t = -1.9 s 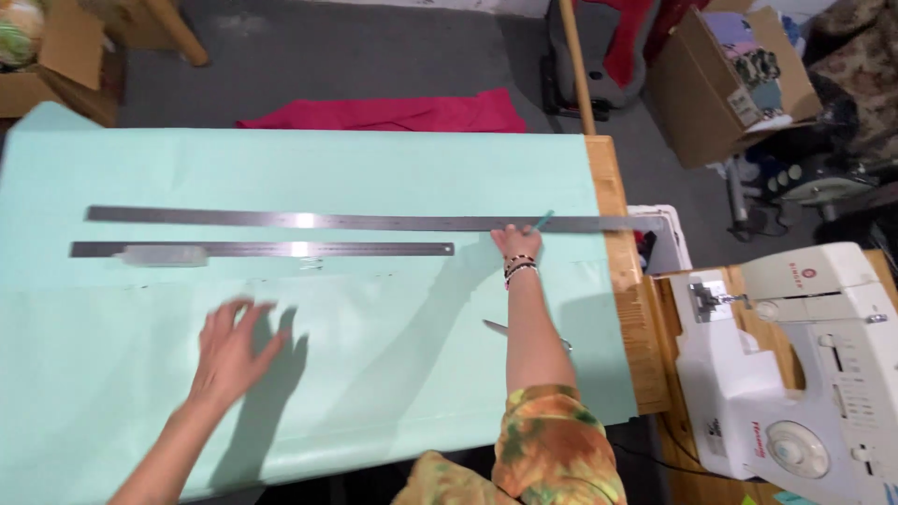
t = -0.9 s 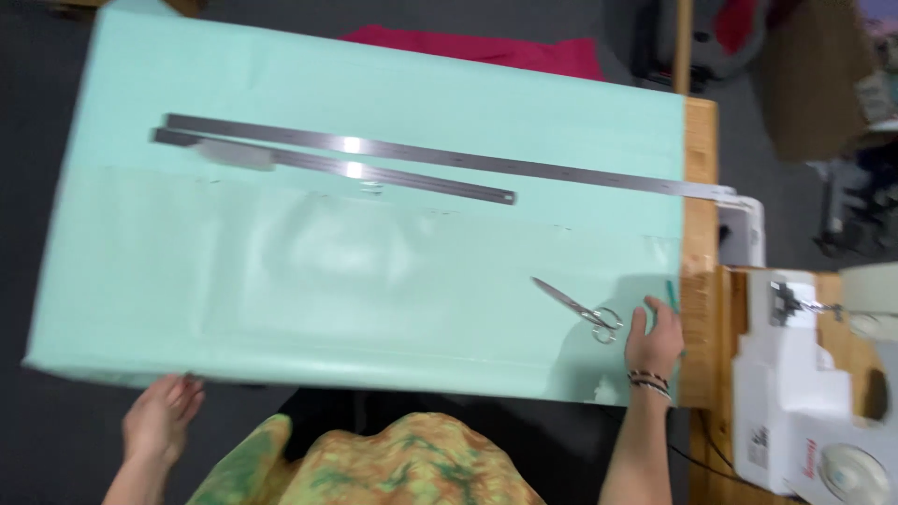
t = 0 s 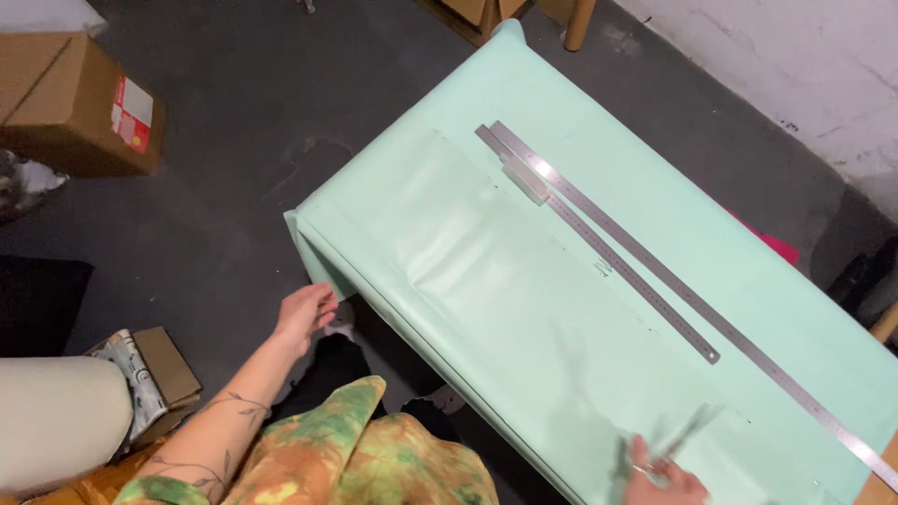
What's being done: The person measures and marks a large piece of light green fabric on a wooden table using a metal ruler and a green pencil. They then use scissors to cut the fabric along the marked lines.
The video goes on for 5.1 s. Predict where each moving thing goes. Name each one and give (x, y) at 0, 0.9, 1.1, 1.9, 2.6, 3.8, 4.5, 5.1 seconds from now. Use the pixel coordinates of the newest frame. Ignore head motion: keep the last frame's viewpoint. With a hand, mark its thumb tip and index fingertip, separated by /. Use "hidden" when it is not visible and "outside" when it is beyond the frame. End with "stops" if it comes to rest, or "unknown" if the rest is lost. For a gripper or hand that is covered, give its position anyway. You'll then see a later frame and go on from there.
metal scissors: (671, 449) (203, 167) (234, 185) (231, 160) (221, 153) (224, 153) (226, 140) (227, 125)
large light green fabric: (582, 288) (510, 237) (512, 242) (493, 238) (479, 242) (474, 245) (473, 243) (478, 249)
left hand: (329, 286)/(330, 286) (290, 190)/(290, 207) (295, 183)/(292, 200) (291, 197)/(298, 222) (294, 200)/(288, 209) (296, 200)/(292, 208) (293, 198)/(290, 204) (299, 209)/(298, 214)
right hand: (622, 431)/(637, 448) (263, 287)/(251, 310) (273, 288)/(268, 304) (240, 251)/(245, 263) (236, 243)/(233, 259) (235, 232)/(231, 259) (241, 222)/(237, 248) (252, 214)/(247, 240)

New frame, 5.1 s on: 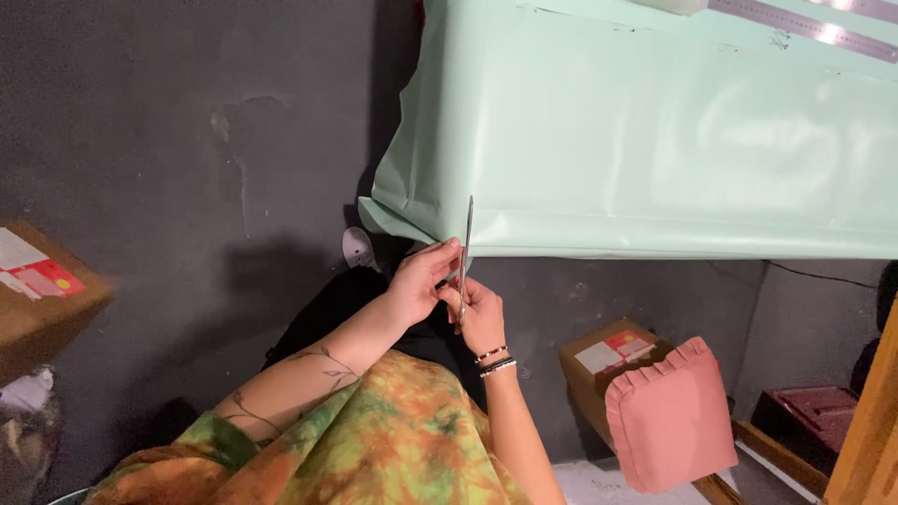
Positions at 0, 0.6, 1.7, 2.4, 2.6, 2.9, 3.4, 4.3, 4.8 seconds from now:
metal scissors: (464, 258) (466, 242) (470, 222) (473, 200) (474, 202) (472, 201) (472, 189) stops
large light green fabric: (652, 123) (654, 115) (656, 90) (660, 84) (655, 84) (658, 77) (660, 71) (635, 19) (617, 5)
left hand: (463, 239)/(455, 242) (463, 244)/(458, 252) (460, 245)/(460, 252) (458, 257)/(453, 254) (461, 254)/(449, 255) (461, 252)/(447, 253) (455, 256)/(445, 267) (484, 39)/outside (470, 27)/outside
right hand: (436, 286)/(453, 310) (438, 272)/(456, 299) (441, 255)/(461, 283) (443, 237)/(465, 267) (442, 236)/(463, 266) (443, 234)/(463, 262) (444, 222)/(462, 247) (443, 217)/(472, 241) (445, 218)/(459, 244)

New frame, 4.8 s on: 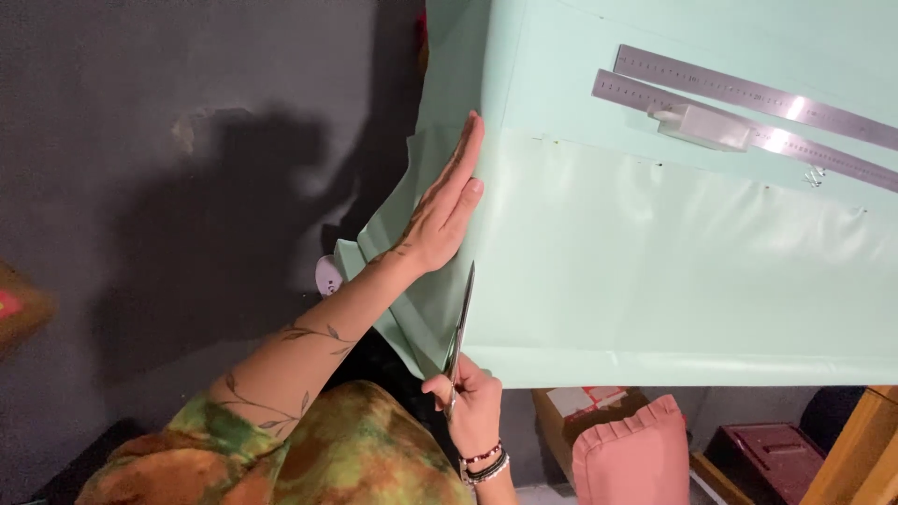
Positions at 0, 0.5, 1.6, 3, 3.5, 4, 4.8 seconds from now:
metal scissors: (459, 332) (462, 321) (462, 310) (470, 267) (474, 253) (475, 246) (481, 223)
large light green fabric: (659, 196) (662, 197) (654, 199) (675, 178) (688, 173) (696, 168) (701, 174)
right hand: (426, 373)/(440, 399) (425, 365)/(453, 392) (424, 348)/(455, 380) (432, 310)/(457, 345) (437, 296)/(462, 331) (438, 290)/(464, 326) (443, 263)/(469, 305)

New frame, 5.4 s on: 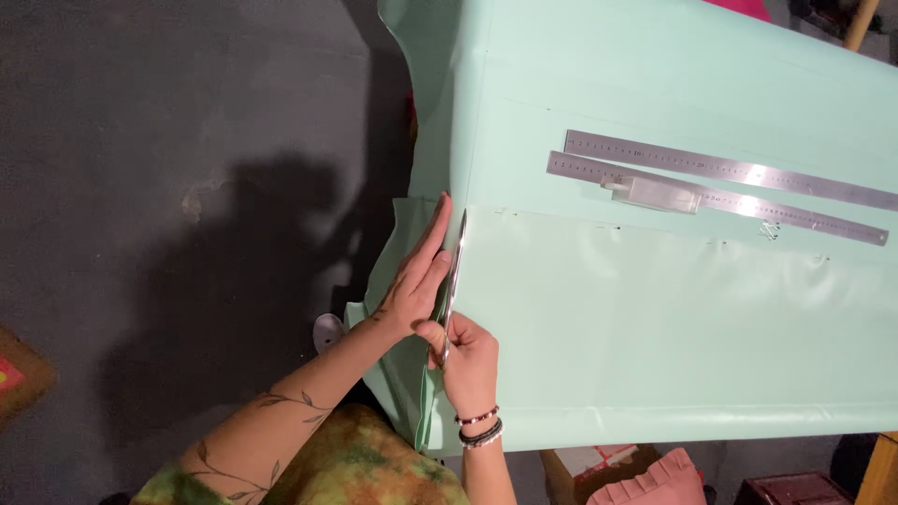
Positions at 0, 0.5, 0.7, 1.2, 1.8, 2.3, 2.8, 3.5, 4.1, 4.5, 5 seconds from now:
metal scissors: (453, 282) (454, 273) (457, 265) (459, 261) (464, 235) (466, 222) (471, 208) (476, 198) (479, 166) (482, 154) (487, 131)
large light green fabric: (645, 234) (645, 233) (645, 235) (641, 232) (640, 225) (651, 217) (668, 210) (659, 208) (656, 207) (660, 205) (664, 198)
right hand: (415, 317)/(439, 354) (415, 310)/(439, 349) (418, 302)/(439, 342) (420, 298)/(443, 337) (429, 271)/(448, 311) (431, 259)/(452, 300) (444, 254)/(466, 289) (440, 232)/(462, 272) (445, 207)/(465, 250) (447, 191)/(469, 236) (458, 172)/(475, 218)

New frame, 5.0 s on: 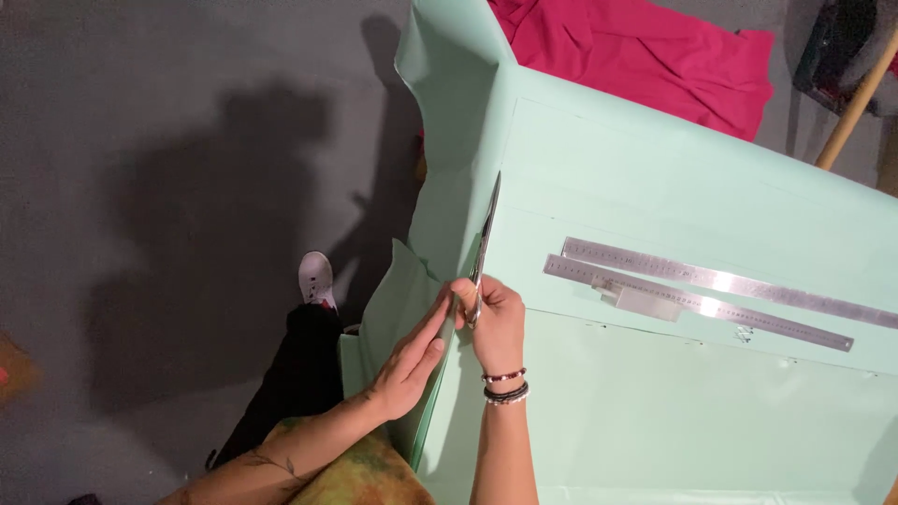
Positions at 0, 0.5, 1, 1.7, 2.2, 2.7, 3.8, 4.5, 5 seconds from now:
metal scissors: (484, 240) (487, 231) (491, 214) (502, 188) (507, 171) (508, 170) (509, 184) (567, 381) (559, 399)
large light green fabric: (638, 325) (637, 327) (636, 323) (642, 324) (641, 324) (639, 325) (641, 326) (659, 336) (654, 335)
left hand: (438, 343)/(447, 299) (440, 342)/(450, 295) (441, 341)/(449, 297) (443, 340)/(452, 296) (444, 340)/(453, 295) (445, 340)/(453, 296) (444, 343)/(453, 297) (447, 332)/(442, 293) (463, 346)/(463, 302)
right hand: (453, 277)/(464, 318) (456, 265)/(471, 309) (457, 248)/(476, 293) (473, 224)/(485, 272) (480, 204)/(492, 257) (478, 197)/(497, 249) (474, 218)/(494, 265) (531, 402)/(529, 440) (520, 411)/(532, 443)

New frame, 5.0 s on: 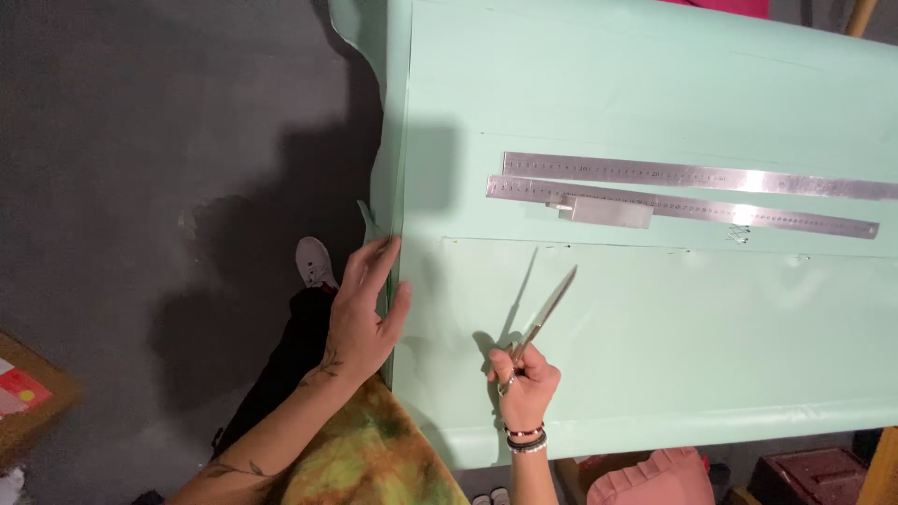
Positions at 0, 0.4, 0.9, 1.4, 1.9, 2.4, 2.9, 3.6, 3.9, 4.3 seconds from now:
metal scissors: (533, 331) (532, 336) (556, 393) (531, 475) (651, 370) (702, 301) (665, 259) (545, 224) (524, 232) (514, 234)
large light green fabric: (624, 245) (641, 248) (688, 267) (707, 325) (750, 263) (729, 254) (617, 229) (580, 201) (559, 188) (558, 183)
left hand: (405, 284)/(398, 238) (400, 303)/(401, 272) (399, 402)/(395, 397) (392, 469)/(397, 441) (440, 344)/(400, 319) (486, 290)/(461, 278) (456, 267)/(461, 257) (446, 236)/(455, 252) (437, 236)/(447, 259) (438, 238)/(443, 269)
right hand: (493, 349)/(509, 380) (498, 347)/(511, 381) (512, 406)/(520, 454) (496, 497)/outside (634, 408)/(687, 423) (710, 352)/(747, 324) (689, 312)/(713, 271) (580, 255)/(596, 243) (552, 266)/(573, 252) (546, 265)/(564, 253)

